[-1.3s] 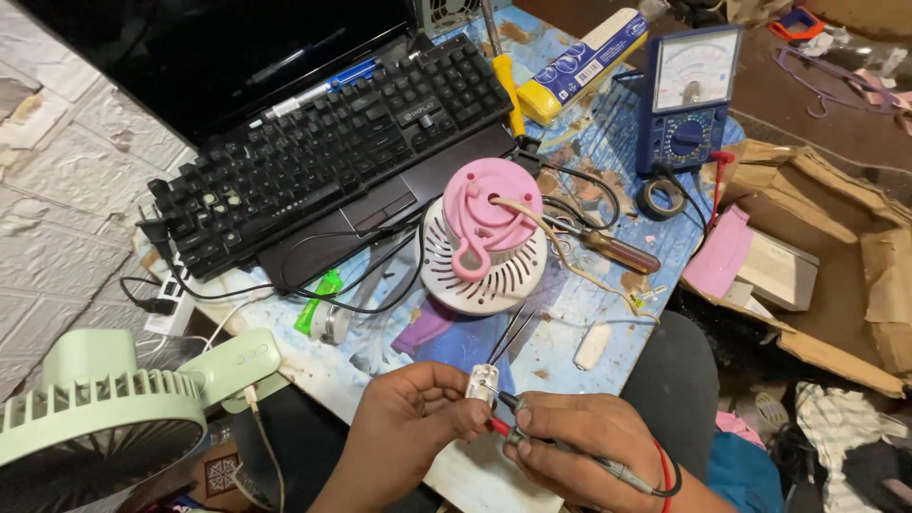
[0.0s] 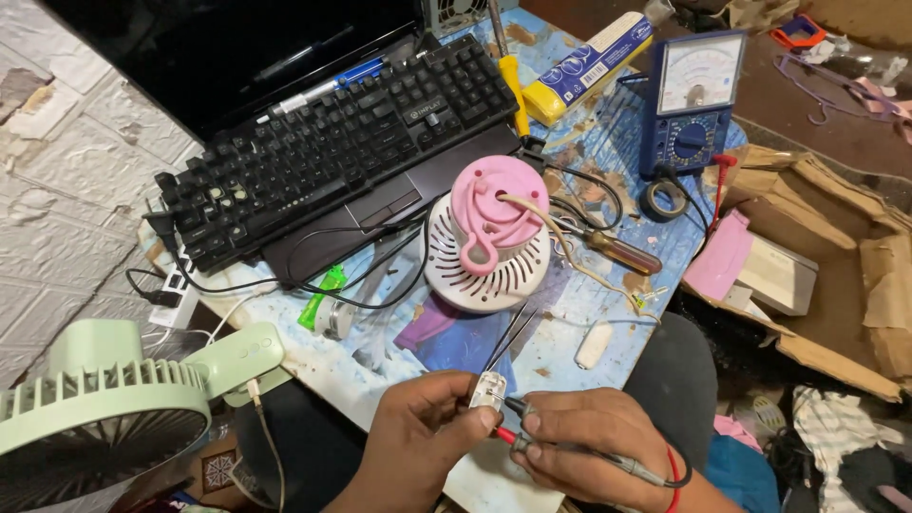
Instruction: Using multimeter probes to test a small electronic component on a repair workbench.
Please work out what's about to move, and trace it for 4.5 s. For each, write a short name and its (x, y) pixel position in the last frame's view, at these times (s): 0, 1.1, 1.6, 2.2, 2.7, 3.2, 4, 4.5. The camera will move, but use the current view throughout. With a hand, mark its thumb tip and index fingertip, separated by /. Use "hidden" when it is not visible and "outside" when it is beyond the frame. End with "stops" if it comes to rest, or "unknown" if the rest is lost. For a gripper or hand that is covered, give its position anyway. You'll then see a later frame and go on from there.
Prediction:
small white electronic component: (489, 393) (498, 388) (495, 393) (499, 400) (499, 398) (496, 395) (489, 374) (488, 372)
left hand: (496, 408)/(503, 408) (497, 409)/(502, 393) (495, 407)/(505, 381) (500, 416)/(516, 397) (503, 416)/(517, 391) (498, 411)/(508, 397) (493, 388)/(498, 391) (493, 387)/(495, 388)
right hand: (531, 480)/(537, 445) (531, 476)/(538, 444) (541, 489)/(541, 416) (530, 487)/(544, 461) (537, 495)/(548, 470) (527, 478)/(540, 454) (530, 479)/(524, 434) (521, 477)/(518, 436)

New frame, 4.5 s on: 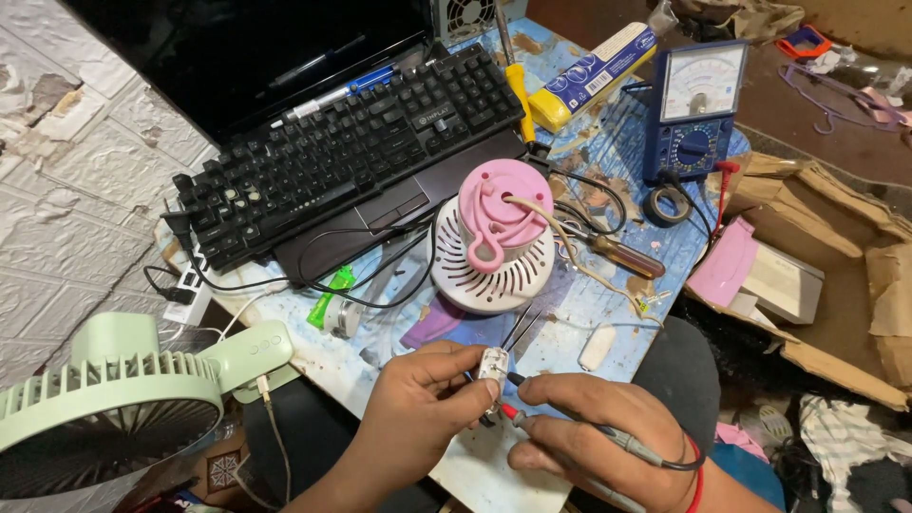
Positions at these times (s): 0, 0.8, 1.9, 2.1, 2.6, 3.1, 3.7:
left hand: (498, 383)/(499, 385) (487, 378)/(496, 379) (492, 382)/(510, 367) (493, 384)/(506, 378) (490, 383)/(503, 375) stops

